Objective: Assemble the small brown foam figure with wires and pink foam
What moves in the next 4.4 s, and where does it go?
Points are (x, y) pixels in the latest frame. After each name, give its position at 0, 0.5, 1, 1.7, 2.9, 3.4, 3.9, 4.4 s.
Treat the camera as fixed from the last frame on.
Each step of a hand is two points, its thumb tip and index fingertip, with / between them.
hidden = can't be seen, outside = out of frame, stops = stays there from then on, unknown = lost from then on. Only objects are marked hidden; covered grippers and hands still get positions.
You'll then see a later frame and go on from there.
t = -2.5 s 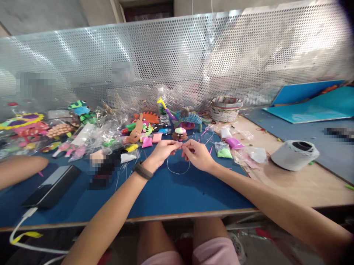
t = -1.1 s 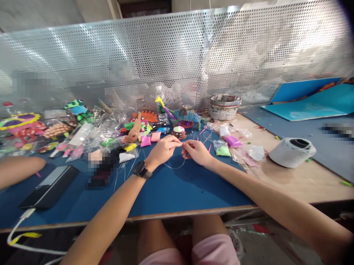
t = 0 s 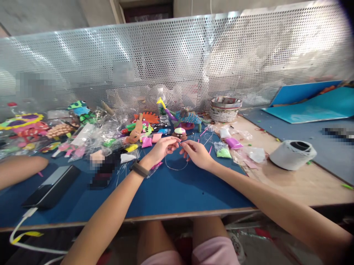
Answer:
left hand: (178, 141)/(180, 143) (181, 145)/(181, 143) (181, 146)/(182, 146) (182, 142)/(183, 146) (181, 143)/(181, 146) (182, 147)/(181, 147) (183, 143)/(182, 149) (182, 143)/(181, 144)

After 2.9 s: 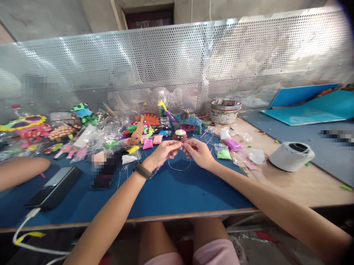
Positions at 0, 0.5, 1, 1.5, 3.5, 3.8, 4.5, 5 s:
thin silver wire loop: (180, 170) (179, 172) (181, 171) (178, 171) (178, 170) (172, 166) (179, 169) (178, 170)
right hand: (185, 145)/(184, 147) (185, 146)/(184, 149) (185, 145)/(184, 147) (184, 147)/(184, 150) (192, 131)/(193, 140) (181, 141)/(180, 145) (186, 143)/(186, 151) (186, 143)/(188, 152)

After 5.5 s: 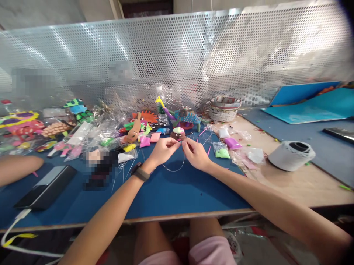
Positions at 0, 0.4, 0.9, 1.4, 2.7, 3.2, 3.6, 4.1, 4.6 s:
left hand: (183, 144)/(179, 149) (179, 141)/(178, 148) (180, 144)/(178, 149) (181, 145)/(181, 145) (180, 150)/(179, 152) (180, 146)/(179, 149) (178, 143)/(180, 147) (177, 145)/(179, 149) (178, 152)/(178, 152)

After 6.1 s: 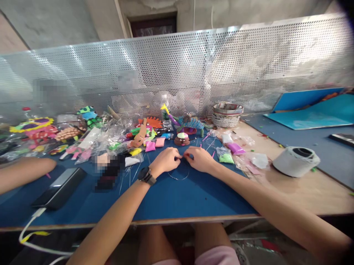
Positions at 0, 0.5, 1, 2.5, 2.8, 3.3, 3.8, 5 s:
thin silver wire loop: (179, 180) (179, 180) (188, 176) (183, 181) (181, 179) (181, 175) stops
left hand: (178, 160)/(183, 161) (178, 160)/(181, 163) (182, 154)/(184, 156) (182, 156)/(183, 158) (182, 153)/(184, 156) (185, 150)/(185, 150) (186, 148)/(187, 147) (184, 147)/(184, 152)
right hand: (187, 156)/(184, 158) (187, 157)/(185, 160) (185, 153)/(184, 156) (186, 155)/(185, 155) (187, 152)/(185, 152) (187, 149)/(186, 150) (187, 148)/(187, 154) (188, 150)/(186, 153)

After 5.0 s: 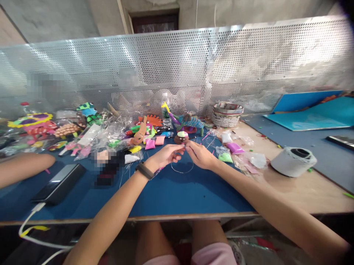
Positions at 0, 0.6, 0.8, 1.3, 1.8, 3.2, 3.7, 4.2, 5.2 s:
thin silver wire loop: (182, 172) (183, 177) (183, 177) (181, 182) (178, 182) (183, 174) (180, 172) (181, 177) (184, 176)
left hand: (184, 146)/(184, 150) (184, 152)/(182, 156) (184, 154)/(184, 157) (184, 155)/(184, 158) (183, 154)/(182, 157) (182, 149)/(180, 153) (182, 155)/(184, 156) (182, 156)/(184, 157) (182, 147)/(183, 151)
right hand: (188, 149)/(186, 152) (187, 153)/(186, 155) (187, 155)/(187, 157) (186, 155)/(187, 159) (184, 154)/(189, 161) (185, 148)/(182, 147) (186, 152)/(184, 155) (187, 156)/(184, 156) (186, 148)/(183, 148)

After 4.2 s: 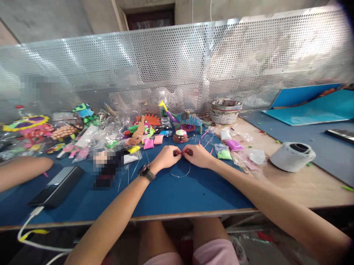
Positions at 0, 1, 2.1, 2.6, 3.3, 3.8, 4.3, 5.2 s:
thin silver wire loop: (180, 176) (183, 174) (188, 175) (187, 175) (190, 177) (189, 175) (186, 157) (180, 152)
left hand: (181, 155)/(183, 156) (180, 146)/(182, 150) (180, 153)/(181, 155) (178, 159)/(180, 159) (178, 160)/(180, 162) (178, 155)/(182, 155) (182, 158)/(184, 157) (178, 153)/(180, 154)
right hand: (186, 154)/(183, 154) (185, 147)/(181, 146) (184, 152)/(182, 152) (185, 155)/(182, 154) (186, 157)/(184, 157) (185, 154)/(183, 154) (187, 155)/(187, 159) (182, 152)/(183, 153)

